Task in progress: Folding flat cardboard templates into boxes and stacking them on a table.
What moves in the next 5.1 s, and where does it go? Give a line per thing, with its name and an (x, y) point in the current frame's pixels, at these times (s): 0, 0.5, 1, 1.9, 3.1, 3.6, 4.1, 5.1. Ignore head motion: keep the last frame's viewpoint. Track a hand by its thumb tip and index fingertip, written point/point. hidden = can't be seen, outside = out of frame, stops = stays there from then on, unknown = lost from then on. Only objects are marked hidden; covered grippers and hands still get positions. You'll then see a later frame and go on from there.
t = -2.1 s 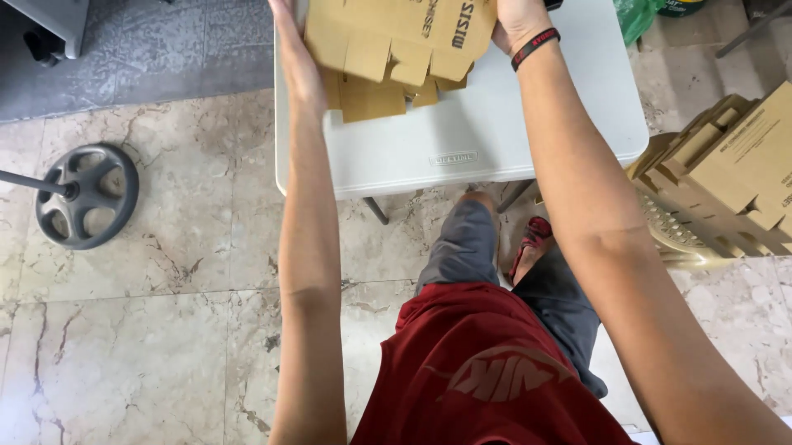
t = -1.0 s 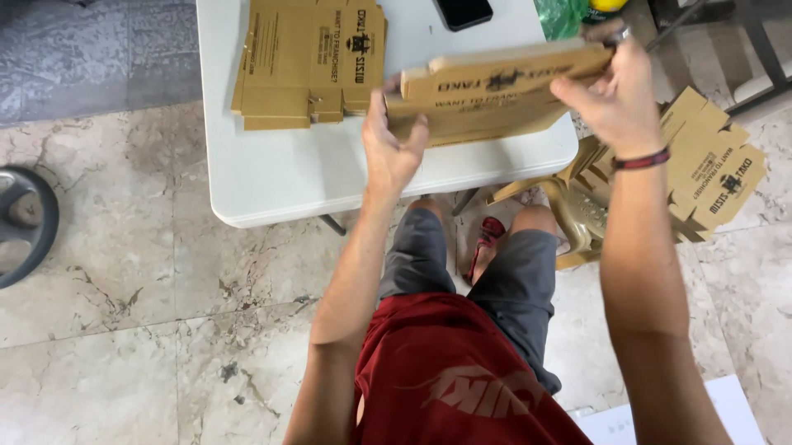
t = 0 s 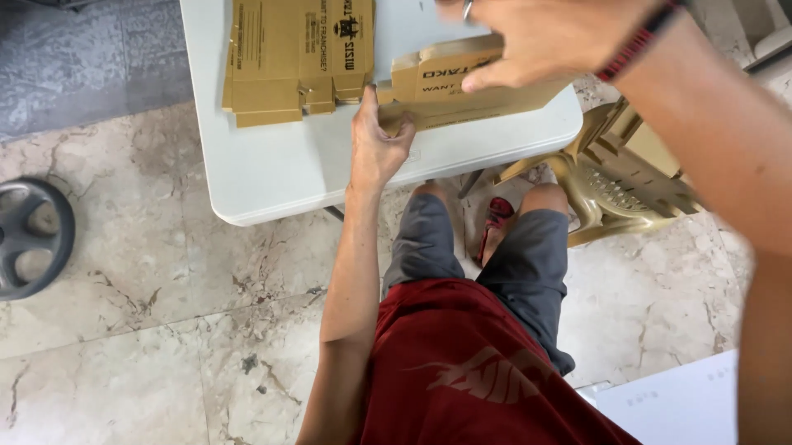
stack of flat brown cardboard box templates: (470, 87) (538, 122) (520, 152) (509, 152) (497, 70) (511, 62) (524, 107) (478, 118)
flat brown cardboard box template: (301, 52) (301, 52) (298, 55) (413, 67) hidden hidden hidden hidden
left hand: (407, 118)/(395, 101) (390, 113)/(389, 72) (389, 61)/(341, 35) (454, 127)/(455, 116) (427, 83)/(409, 55) (433, 90)/(426, 55) (469, 113)/(454, 120) (443, 107)/(416, 123)

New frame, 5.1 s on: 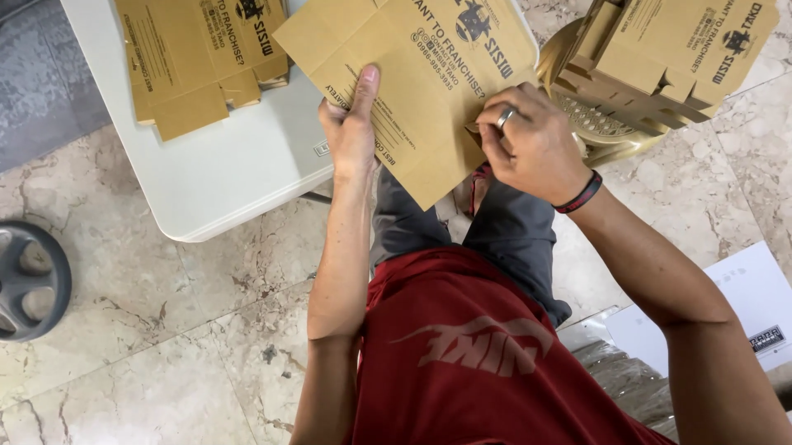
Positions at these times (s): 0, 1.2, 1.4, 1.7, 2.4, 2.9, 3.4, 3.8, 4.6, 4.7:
stack of flat brown cardboard box templates: (415, 80) (397, 84) (425, 114) (438, 195) (440, 246) (443, 269) (436, 266) (432, 261) stops
left hand: (373, 76)/(353, 98) (359, 91)/(355, 92) (383, 120)/(367, 154) (400, 183)/(404, 151) (388, 245)/(378, 220) (376, 200)/(380, 226) (345, 191)/(353, 225) (335, 189)/(352, 225) (325, 194)/(347, 231) (325, 194)/(347, 231)
right hand: (483, 123)/(486, 128) outside (466, 19)/outside (466, 94)/(468, 122) (430, 193)/(478, 188) (404, 250)/(423, 222) (396, 251)/(420, 208) (491, 280)/(465, 248) (475, 263)/(445, 217) (474, 256)/(447, 207)

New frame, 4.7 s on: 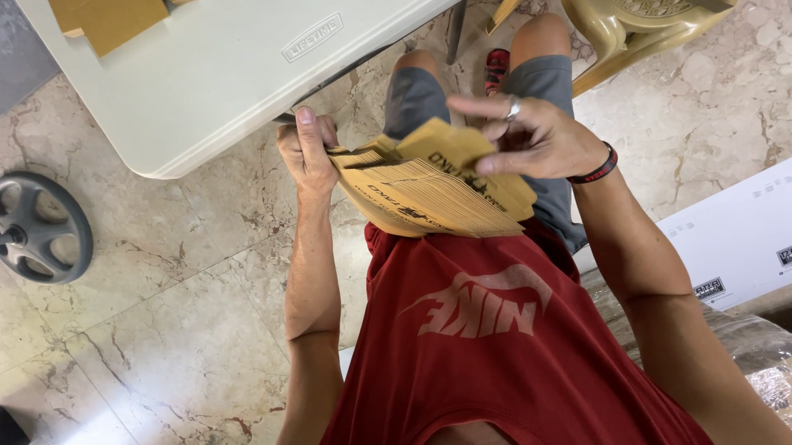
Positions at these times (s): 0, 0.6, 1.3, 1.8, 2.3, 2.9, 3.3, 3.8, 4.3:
stack of flat brown cardboard box templates: (431, 183) (431, 177) (426, 175) (428, 172) (428, 174) (428, 173) (426, 173) (428, 172) (422, 168)
left hand: (301, 113)/(335, 157) (300, 116)/(334, 156) (308, 114)/(328, 157) (309, 115)/(328, 158) (310, 113)/(327, 157) (315, 111)/(329, 156) stops
right hand: (479, 178)/(445, 118) (471, 197)/(456, 160) (476, 178)/(443, 158) (472, 201)/(447, 156) (471, 163)/(445, 143) (478, 152)/(442, 146) (462, 203)/(437, 149) (460, 185)/(437, 134) (443, 203)/(420, 137)

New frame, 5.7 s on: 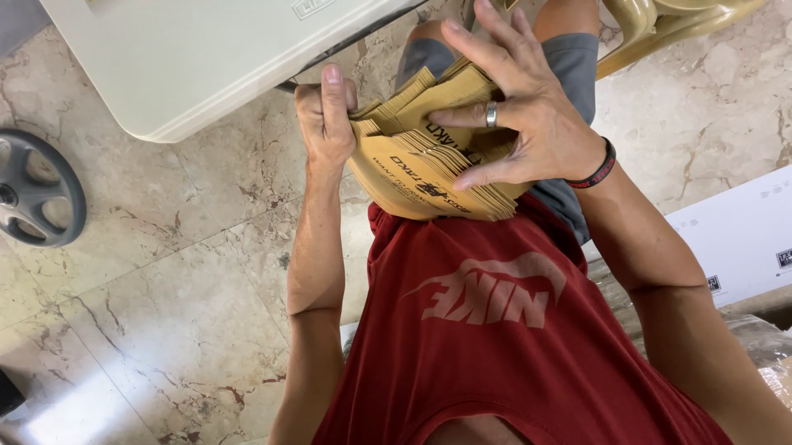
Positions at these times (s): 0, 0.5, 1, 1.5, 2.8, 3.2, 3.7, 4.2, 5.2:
stack of flat brown cardboard box templates: (439, 146) (440, 147) (437, 149) (437, 149) (429, 146) (431, 144) (431, 142) (431, 142) outside
left hand: (333, 76)/(339, 126) (333, 81)/(341, 131) (332, 85)/(344, 132) (332, 87)/(345, 133) (333, 81)/(344, 127) (335, 81)/(344, 129) (334, 80)/(345, 128) (337, 77)/(344, 126) outside
right hand: (450, 190)/(429, 118) (458, 186)/(431, 123) (462, 186)/(433, 125) (463, 183)/(435, 130) (457, 176)/(421, 118) (446, 185)/(424, 122) (442, 139)/(424, 109) (442, 189)/(422, 124) outside

